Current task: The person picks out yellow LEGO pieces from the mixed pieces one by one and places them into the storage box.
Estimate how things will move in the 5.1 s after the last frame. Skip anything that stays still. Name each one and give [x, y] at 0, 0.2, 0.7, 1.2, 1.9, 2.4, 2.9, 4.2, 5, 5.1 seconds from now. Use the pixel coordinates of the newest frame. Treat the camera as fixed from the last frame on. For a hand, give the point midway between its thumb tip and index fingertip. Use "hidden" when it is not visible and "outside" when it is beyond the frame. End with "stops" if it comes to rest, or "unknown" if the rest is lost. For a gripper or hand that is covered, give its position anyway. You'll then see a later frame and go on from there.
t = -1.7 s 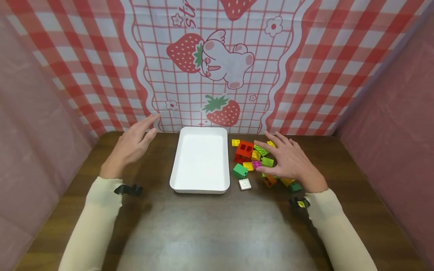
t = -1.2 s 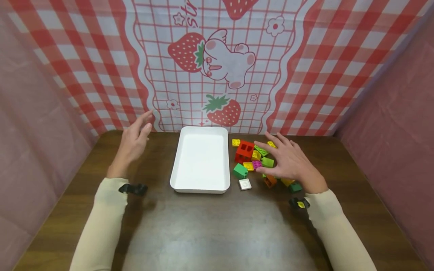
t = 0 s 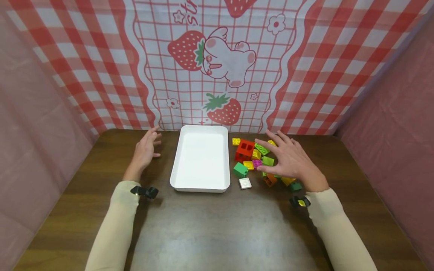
left hand: [162, 129] [165, 130] [177, 134] [184, 137] [184, 141] [185, 147] stops
right hand: [261, 153] [262, 153] [261, 153] [261, 153] [261, 153] [261, 153] [263, 154] [282, 178] [283, 182] [283, 183]

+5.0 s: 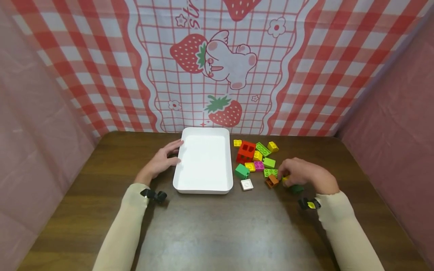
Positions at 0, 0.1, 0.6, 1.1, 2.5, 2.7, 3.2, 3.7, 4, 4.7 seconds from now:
yellow LEGO brick: [287, 181] [287, 181] [287, 180] [287, 177] [281, 157] [282, 153] [276, 148] [270, 141] [267, 139] [259, 133]
right hand: [285, 183] [285, 184] [285, 185] [285, 181] [278, 163] [278, 159] [274, 152] [266, 147] [264, 144] [257, 137]

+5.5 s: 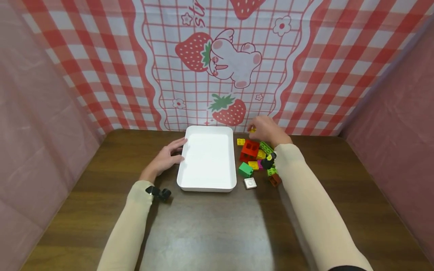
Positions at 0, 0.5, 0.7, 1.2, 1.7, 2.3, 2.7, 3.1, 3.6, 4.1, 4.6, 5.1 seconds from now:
yellow LEGO brick: [253, 129] [246, 126] [245, 126] [237, 126] [226, 128] [222, 132] [218, 139] [217, 143] [218, 146] hidden hidden hidden
right hand: [251, 134] [247, 131] [245, 131] [238, 131] [228, 132] [222, 136] [220, 142] [218, 146] [219, 148] [219, 149] [217, 149] [216, 146]

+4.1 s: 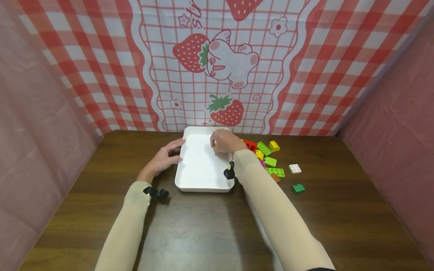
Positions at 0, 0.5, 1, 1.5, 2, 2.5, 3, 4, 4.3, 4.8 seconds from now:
right hand: [217, 149] [215, 150] [214, 147] [216, 137] [222, 136] [232, 135] [242, 135] [267, 133] [270, 132] [271, 140]

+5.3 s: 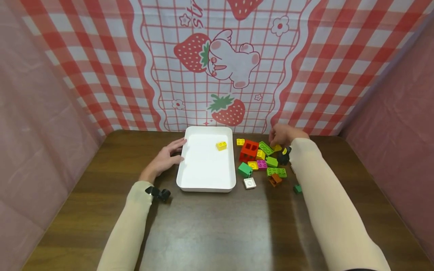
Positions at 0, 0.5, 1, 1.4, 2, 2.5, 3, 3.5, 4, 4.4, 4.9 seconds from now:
yellow LEGO brick: [277, 147] [276, 146] [274, 144] [273, 144] [274, 143] [274, 142] [274, 138] [276, 130] [274, 130] [268, 128] [261, 129]
right hand: [273, 144] [275, 147] [274, 148] [273, 148] [275, 149] [274, 148] [275, 143] [276, 136] [275, 135] [268, 134] [262, 134]

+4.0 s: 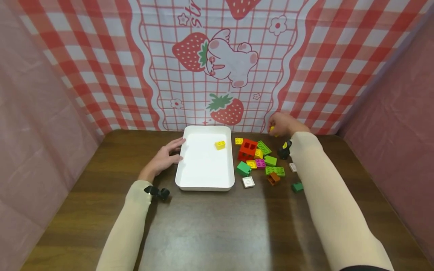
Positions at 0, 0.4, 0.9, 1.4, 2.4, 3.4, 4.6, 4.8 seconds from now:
yellow LEGO brick: [273, 129] [266, 128] [259, 128] [250, 128] [235, 129] [217, 129] [212, 137] [209, 139]
right hand: [273, 134] [267, 133] [260, 133] [251, 133] [236, 134] [219, 135] [215, 142] [212, 144]

